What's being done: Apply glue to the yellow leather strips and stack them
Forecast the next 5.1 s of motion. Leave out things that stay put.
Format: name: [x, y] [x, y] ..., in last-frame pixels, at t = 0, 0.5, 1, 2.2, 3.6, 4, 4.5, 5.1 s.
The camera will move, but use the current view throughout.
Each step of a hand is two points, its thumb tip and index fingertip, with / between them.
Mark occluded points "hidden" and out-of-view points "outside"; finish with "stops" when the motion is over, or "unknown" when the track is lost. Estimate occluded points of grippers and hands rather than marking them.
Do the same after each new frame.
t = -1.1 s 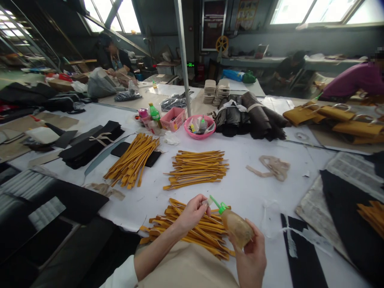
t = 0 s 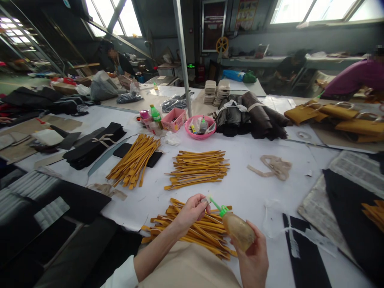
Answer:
glue bottle with green nozzle: [238, 229] [244, 229] [236, 226] [235, 218] [270, 237] [274, 236] [257, 227] [251, 231]
yellow leather strip: [205, 201] [206, 199] [205, 199] [206, 199] [194, 184] stops
yellow leather strip: hidden hidden hidden hidden [199, 211] [198, 204] [190, 213] [207, 207]
left hand: [211, 201]/[209, 205] [211, 200]/[208, 204] [210, 200]/[208, 204] [210, 199]/[209, 202] [221, 216]/[223, 219] [221, 209]/[224, 204] [214, 206]/[202, 215] [212, 204]/[213, 212]
right hand: [234, 236]/[249, 225] [238, 234]/[253, 222] [234, 235]/[247, 221] [232, 225]/[245, 213] [268, 237]/[275, 238] [272, 237]/[277, 235] [256, 229]/[260, 227] [251, 235]/[257, 227]

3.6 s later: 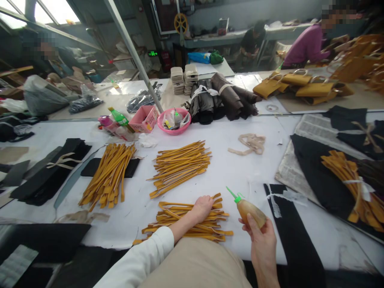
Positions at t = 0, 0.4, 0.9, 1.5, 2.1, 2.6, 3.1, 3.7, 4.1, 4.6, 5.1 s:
glue bottle with green nozzle: [250, 213] [252, 212] [236, 210] [231, 215] [225, 221] [222, 221] [227, 220] [223, 215] [225, 216] [219, 217] [221, 218]
yellow leather strip: [187, 207] [181, 203] [171, 217] [188, 205] [188, 202] stops
left hand: [209, 204]/[212, 206] [205, 201]/[207, 194] [194, 202]/[184, 214] [192, 201]/[196, 207] [191, 200]/[191, 206] [191, 200]/[190, 205] stops
right hand: [248, 215]/[255, 211] [250, 214]/[256, 209] [234, 213]/[240, 207] [230, 221]/[237, 209] [221, 230]/[233, 212] [223, 229]/[231, 213] [223, 228]/[236, 211] [220, 224]/[233, 208] [219, 225]/[232, 208] [215, 225]/[227, 208] [218, 227]/[230, 210]

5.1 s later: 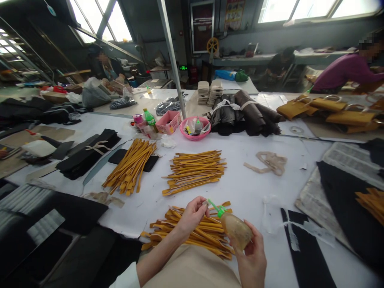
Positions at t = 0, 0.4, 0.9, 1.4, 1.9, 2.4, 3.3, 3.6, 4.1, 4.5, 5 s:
glue bottle with green nozzle: [236, 229] [237, 225] [241, 230] [237, 230] [236, 231] [243, 226] [241, 228] [239, 225] [254, 221] [268, 232] [274, 240]
yellow leather strip: [205, 204] [205, 203] [205, 202] [205, 202] [205, 201] [206, 202] [206, 202] [205, 202] [203, 202] [184, 201] [193, 189]
left hand: [210, 202]/[209, 207] [209, 202]/[208, 206] [209, 201]/[208, 205] [208, 201]/[206, 207] [208, 201]/[207, 206] [209, 200]/[207, 204] [209, 201]/[208, 205] [209, 201]/[208, 205] [209, 200]/[209, 205] [216, 187]/[217, 191] [221, 217]/[220, 220]
right hand: [233, 237]/[246, 224] [234, 234]/[248, 223] [236, 235]/[250, 223] [233, 238]/[247, 225] [232, 236]/[247, 224] [237, 232]/[251, 222] [238, 237]/[251, 222] [236, 234]/[249, 220] [252, 222]/[257, 219] [266, 232]/[270, 231] [273, 240]/[277, 240]

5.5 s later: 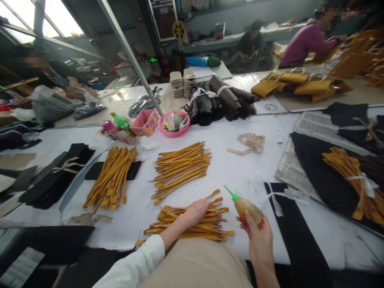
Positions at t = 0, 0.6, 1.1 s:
glue bottle with green nozzle: [247, 210] [242, 208] [237, 208]
left hand: [205, 209]/[207, 209] [197, 207]/[203, 207] [191, 206]/[193, 214]
right hand: [246, 212]/[251, 209] [241, 210]/[246, 207] [235, 211]/[241, 207]

